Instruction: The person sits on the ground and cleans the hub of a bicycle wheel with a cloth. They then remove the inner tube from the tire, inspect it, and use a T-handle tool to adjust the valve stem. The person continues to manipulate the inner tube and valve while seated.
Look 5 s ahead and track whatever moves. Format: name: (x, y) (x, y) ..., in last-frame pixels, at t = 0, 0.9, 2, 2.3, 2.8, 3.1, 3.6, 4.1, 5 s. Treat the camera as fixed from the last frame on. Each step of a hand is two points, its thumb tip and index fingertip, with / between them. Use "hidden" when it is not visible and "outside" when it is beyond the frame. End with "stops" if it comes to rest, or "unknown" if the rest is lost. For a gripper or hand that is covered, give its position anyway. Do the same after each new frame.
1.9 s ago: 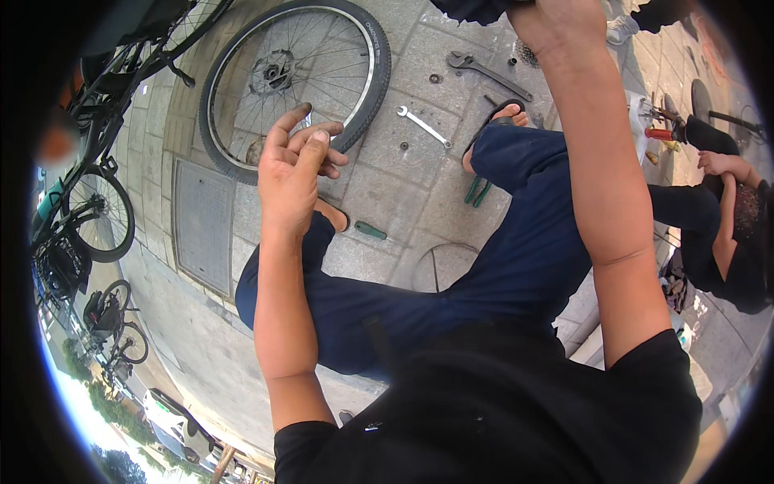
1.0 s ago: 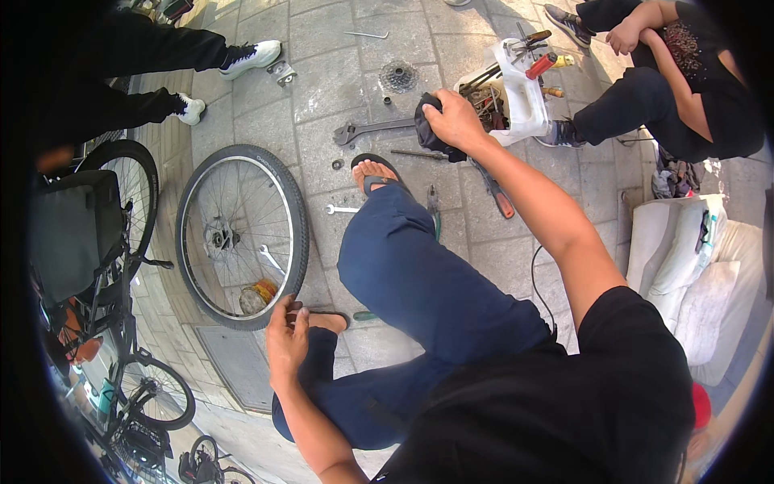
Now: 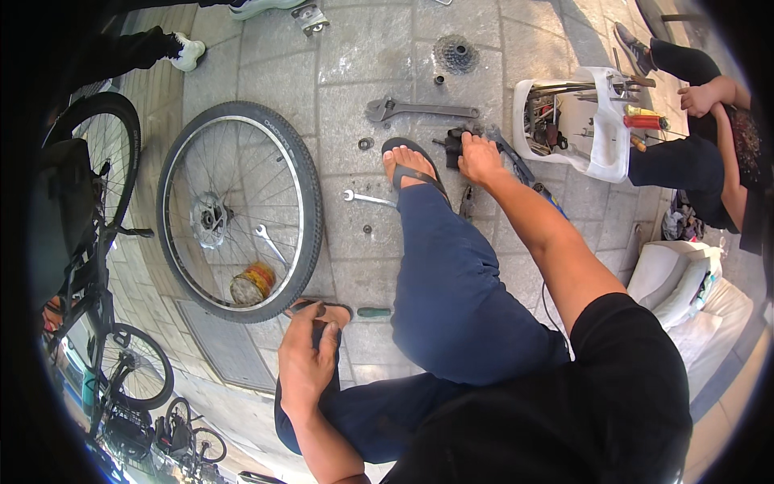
black and grey cloth rag: (457, 146) (449, 131) (171, 418) (165, 379) (173, 373) (181, 386) (175, 405) (185, 382) (195, 374)
dark metal axle rod: (445, 143) (455, 110) (163, 331) (149, 290) (154, 269) (158, 296) (159, 297) (159, 295) (173, 284)
left hand: (330, 327)/(317, 307) (332, 328)/(317, 310) (231, 412)/(220, 415) (222, 392)/(213, 399) (223, 396)/(226, 377) (213, 424)/(233, 411) (213, 391)/(208, 380) (217, 397)/(204, 410) (225, 393)/(218, 385)
right hand: (462, 159)/(467, 143) (454, 123)/(446, 113) (192, 461)/(153, 384) (193, 407)/(164, 359) (197, 396)/(172, 357) (215, 411)/(182, 370) (210, 439)/(188, 385) (205, 394)/(189, 378) (214, 386)/(202, 375)

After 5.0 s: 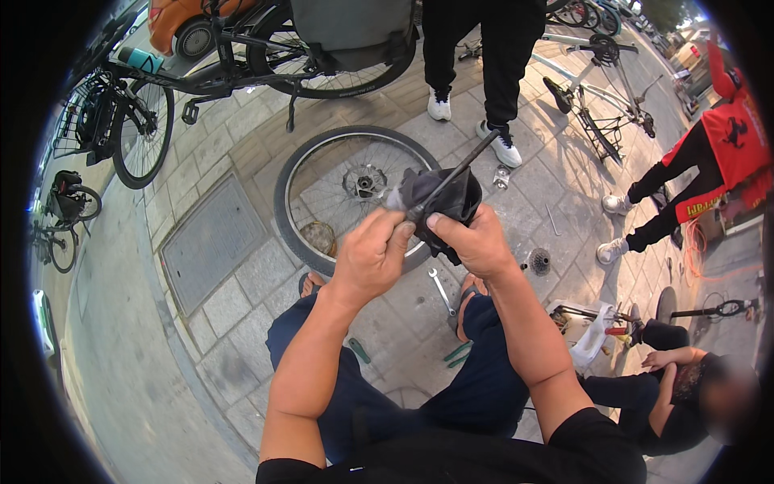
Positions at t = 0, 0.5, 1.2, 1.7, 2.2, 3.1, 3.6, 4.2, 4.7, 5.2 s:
black and grey cloth rag: (438, 202) (434, 203) (434, 201) (442, 190) (447, 182) (451, 189) (446, 188) (443, 192) (480, 174) (517, 169)
dark metal axle rod: (450, 179) (443, 180) (436, 185) (423, 176) (446, 184) (438, 224) (430, 231) (429, 233) (453, 221) (454, 213)
left hand: (411, 229)/(405, 223) (402, 226)/(403, 244) (385, 212)/(393, 250) (374, 207)/(383, 245) (401, 216)/(405, 252) (422, 236)/(421, 248) (406, 229)/(426, 254) (422, 237)/(410, 249) (419, 226)/(431, 261) (404, 237)/(417, 266)
right hand: (431, 218)/(423, 208) (426, 222)/(420, 217) (421, 228)/(423, 214) (431, 213)/(430, 201) (489, 167)/(442, 156) (469, 154)/(447, 163) (472, 154)/(449, 171) (465, 158)/(449, 169) (507, 139)/(496, 151) (548, 147)/(534, 151)

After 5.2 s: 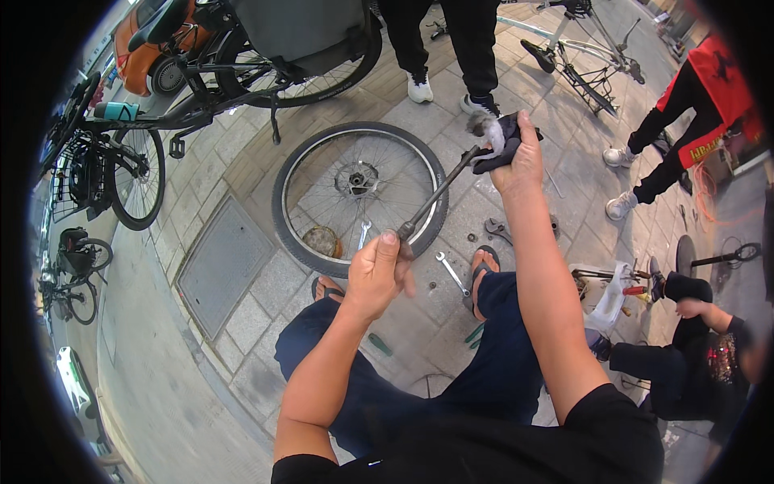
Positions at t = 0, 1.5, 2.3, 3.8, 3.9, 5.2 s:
black and grey cloth rag: (498, 139) (481, 151) (477, 149) (475, 149) (475, 150) (469, 148)
left hand: (389, 231)/(409, 257) (388, 210)/(384, 193) (383, 210)/(376, 191) (391, 211)/(379, 194) (391, 211)/(380, 195) (379, 199)/(390, 231)
right hand: (526, 110)/(513, 118) (497, 119)/(482, 133) (498, 118)/(478, 134) (489, 116)/(476, 132) (489, 116)/(476, 132) (501, 113)/(473, 124)

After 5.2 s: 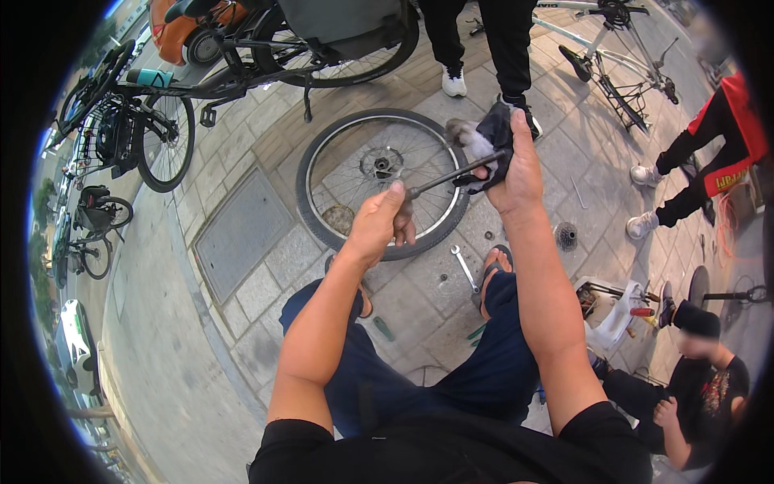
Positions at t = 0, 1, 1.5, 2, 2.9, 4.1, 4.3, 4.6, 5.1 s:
black and grey cloth rag: (489, 143) (479, 146) (439, 164) (429, 172) (431, 160) (434, 182) (434, 183) (464, 164) (433, 183)
dark metal axle rod: (450, 177) (440, 172) (395, 159) (405, 147) (402, 149) (422, 156) (417, 157) (412, 156) (415, 136)
left hand: (397, 182)/(404, 215) (391, 181)/(387, 229) (372, 178)/(369, 227) (369, 173)/(390, 204) (372, 170)/(389, 211) (389, 191)/(391, 193) (382, 191)/(380, 186) (384, 192)/(378, 183) (376, 182)/(393, 198)
right hand: (523, 111)/(495, 119) (522, 115)/(475, 120) (443, 151)/(429, 145) (414, 185)/(408, 174) (423, 179)/(424, 167) (416, 197)/(411, 193) (421, 187)/(417, 185) (439, 174)/(438, 156) (427, 204)/(426, 175)

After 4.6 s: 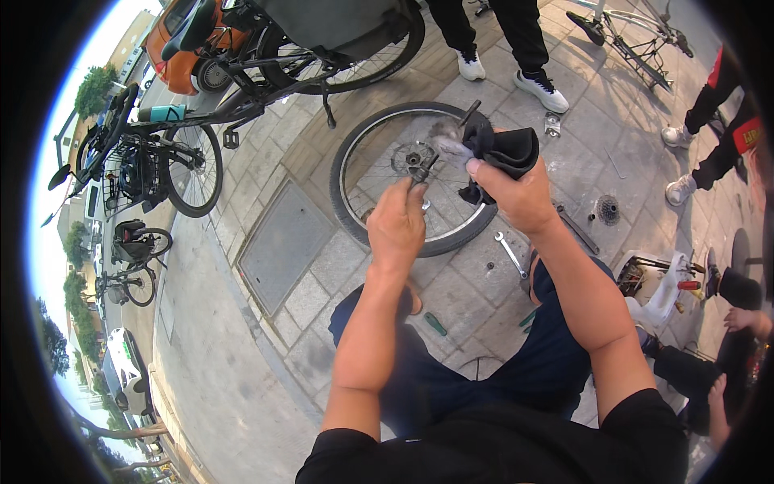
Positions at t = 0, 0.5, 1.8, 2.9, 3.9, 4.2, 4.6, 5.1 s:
black and grey cloth rag: (493, 151) (465, 174) (552, 123) (553, 119) (550, 123) (549, 130) (550, 132) (549, 136)
dark metal axle rod: (440, 149) (438, 130) (511, 190) (501, 188) stops
left hand: (417, 190)/(410, 181) (406, 182)/(426, 195) (466, 206)/(469, 203) (461, 202)/(456, 184) (449, 192)/(443, 173) (456, 198)/(447, 176) (466, 205)/(457, 183) (472, 205)/(461, 183)
right hand: (469, 166)/(465, 147) (463, 196)/(458, 167) (550, 102)/(543, 104) (547, 101)/(543, 100) (550, 106)/(544, 106) (549, 107)/(544, 111) stops

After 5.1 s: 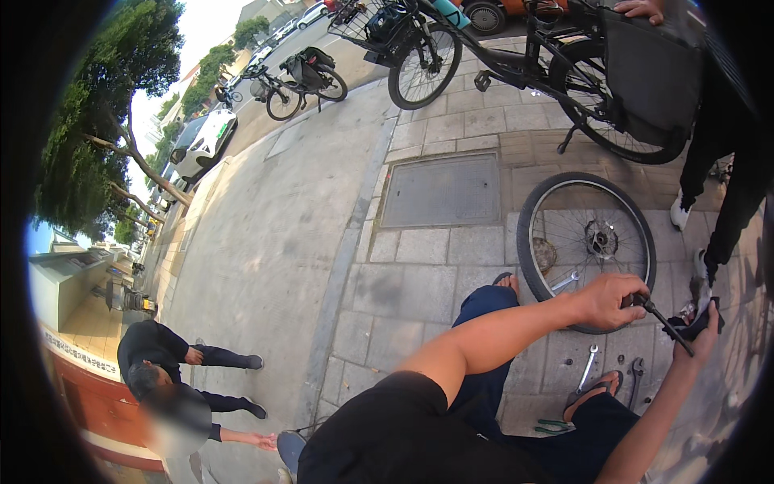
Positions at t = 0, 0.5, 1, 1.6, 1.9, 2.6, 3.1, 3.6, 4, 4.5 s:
black and grey cloth rag: (694, 319) (691, 314) (682, 313) (681, 311) (683, 304) (705, 314) (707, 320) (704, 319) (688, 315) (678, 308)
dark metal axle rod: (662, 319) (661, 312) (651, 326) (637, 333) (640, 306) (664, 326) (669, 325) (677, 323) (689, 292) (684, 276)
left hand: (637, 316)/(642, 295) (642, 306)/(642, 291) (643, 286)/(641, 294) (633, 295)/(636, 291) (626, 275)/(628, 271) (643, 329)/(647, 315) (642, 325)/(647, 307) (646, 318)/(645, 315) (655, 301)/(653, 314) (648, 287)/(648, 303)
right hand: (713, 300)/(706, 304) (707, 296)/(700, 301) (699, 296)/(693, 300) (697, 294)/(690, 297) (694, 291)/(687, 291) (719, 307)/(713, 310) (724, 309)/(717, 309) (725, 311)/(719, 306) (704, 297)/(694, 297) (685, 289)/(677, 287)

